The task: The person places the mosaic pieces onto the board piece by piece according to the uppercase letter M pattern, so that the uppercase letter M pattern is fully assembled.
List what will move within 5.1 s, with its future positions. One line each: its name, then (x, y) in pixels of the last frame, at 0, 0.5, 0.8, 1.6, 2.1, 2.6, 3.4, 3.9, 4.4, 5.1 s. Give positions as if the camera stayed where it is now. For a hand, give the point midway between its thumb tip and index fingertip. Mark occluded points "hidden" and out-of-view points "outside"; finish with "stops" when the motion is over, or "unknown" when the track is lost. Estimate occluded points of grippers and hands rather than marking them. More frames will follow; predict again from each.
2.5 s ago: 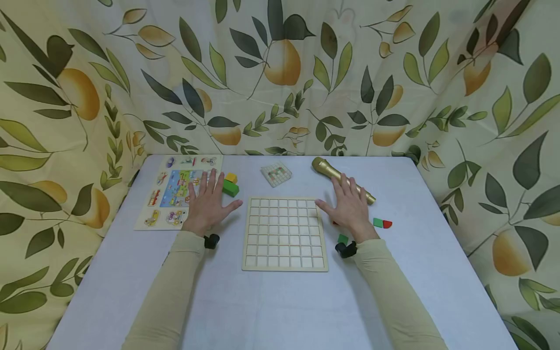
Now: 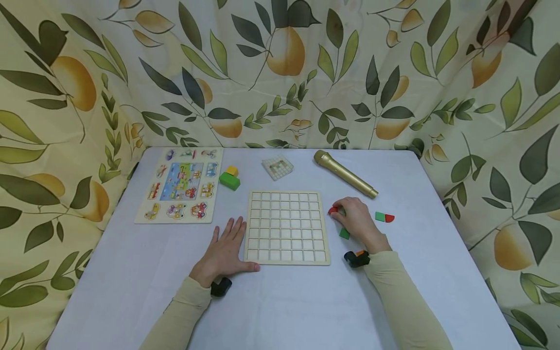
red quarter-circle mosaic piece: (333, 211) (317, 206) (306, 205) (272, 212) (267, 212) stops
right hand: (342, 210) (327, 205) (315, 205) (281, 211) (276, 211) (273, 212) (274, 213) (274, 213) (274, 213) (299, 206)

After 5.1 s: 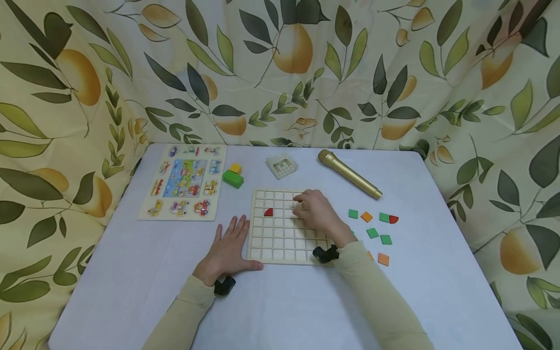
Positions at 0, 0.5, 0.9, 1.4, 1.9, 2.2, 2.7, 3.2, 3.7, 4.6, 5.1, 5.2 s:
green square mosaic tile: (353, 214) (353, 214) (353, 214) (353, 214) (353, 213) (353, 214) (353, 213) (351, 211) (348, 210) (340, 207) (330, 206) (327, 206)
right hand: (303, 205) (335, 206) (357, 207) (363, 212) (363, 215) (363, 215) (363, 213) (362, 212) (359, 210) (349, 207) (340, 206) (338, 206)

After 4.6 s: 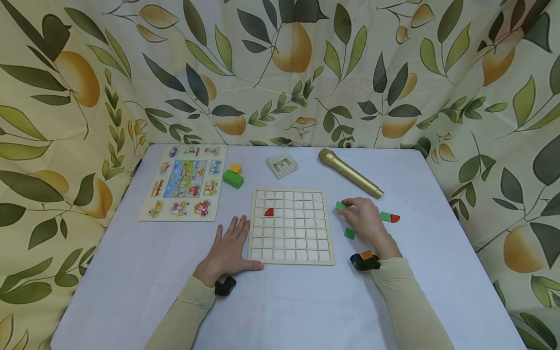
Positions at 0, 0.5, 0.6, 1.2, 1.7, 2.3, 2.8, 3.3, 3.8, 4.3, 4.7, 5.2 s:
green square mosaic tile: (340, 206) (331, 205) (328, 205) (316, 205) (307, 207) (299, 208) (291, 209) (286, 209) (280, 211) stops
right hand: (350, 206) (341, 205) (339, 205) (326, 206) (317, 208) (309, 209) (301, 210) (297, 209) (291, 211) stops

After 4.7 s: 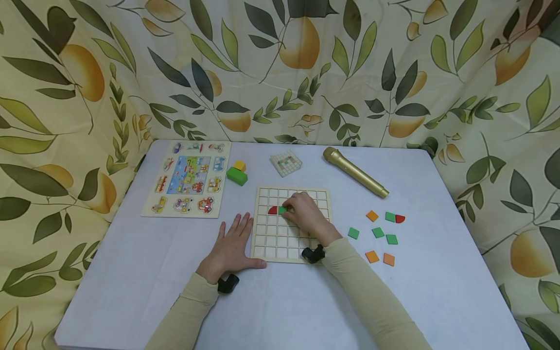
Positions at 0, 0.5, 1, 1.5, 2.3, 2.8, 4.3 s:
right hand: (292, 211) (293, 211) (305, 208) (316, 211) (347, 209) (372, 211) (382, 215)

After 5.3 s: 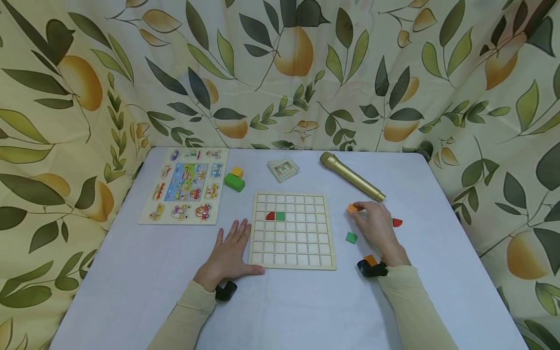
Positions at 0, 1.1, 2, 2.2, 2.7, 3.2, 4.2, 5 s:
orange square mosaic tile: (352, 209) (334, 207) (313, 207) (307, 208) (299, 211) (293, 214) stops
right hand: (362, 209) (343, 206) (322, 207) (317, 208) (308, 211) (302, 214) (300, 215) (313, 212)

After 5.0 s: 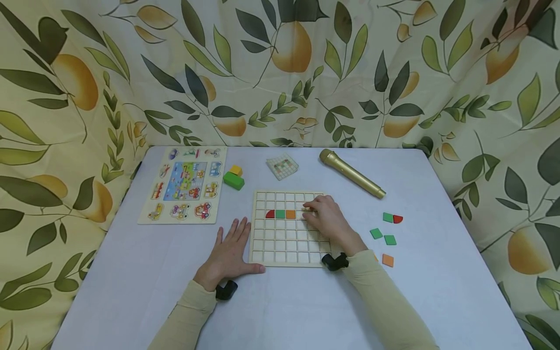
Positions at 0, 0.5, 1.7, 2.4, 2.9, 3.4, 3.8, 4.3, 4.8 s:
green square mosaic tile: (388, 217) (388, 217) (388, 217) (388, 217) (387, 218) (383, 214) (379, 212) (371, 211) (358, 209)
right hand: (313, 210) (346, 210) (393, 218) (397, 219) (396, 220) (393, 216) (389, 214) (381, 212) (368, 209)

